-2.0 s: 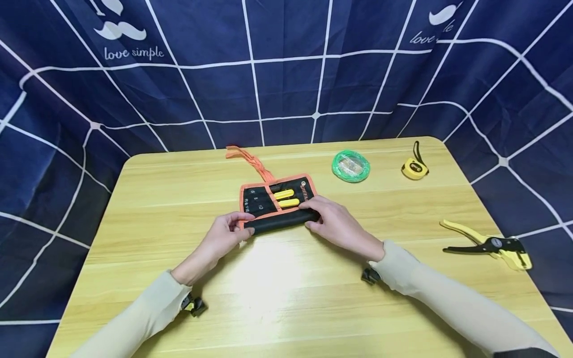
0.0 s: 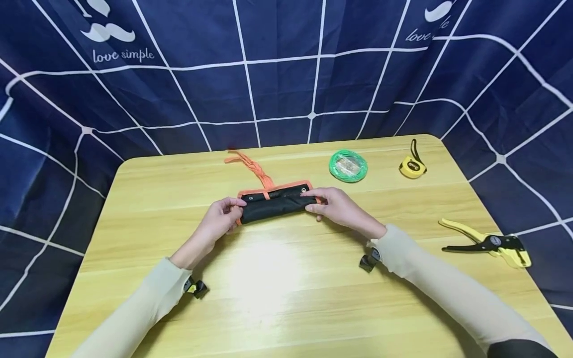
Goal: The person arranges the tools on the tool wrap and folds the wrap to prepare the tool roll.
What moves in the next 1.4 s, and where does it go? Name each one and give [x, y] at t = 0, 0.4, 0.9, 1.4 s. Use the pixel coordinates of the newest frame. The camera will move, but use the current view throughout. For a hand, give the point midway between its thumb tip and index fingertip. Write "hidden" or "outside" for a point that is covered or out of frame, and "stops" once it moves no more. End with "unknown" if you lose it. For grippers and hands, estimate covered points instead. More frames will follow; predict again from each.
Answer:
left hand: [252, 209] [252, 209] [249, 200] [250, 192]
right hand: [312, 202] [312, 197] [312, 190] [313, 184]

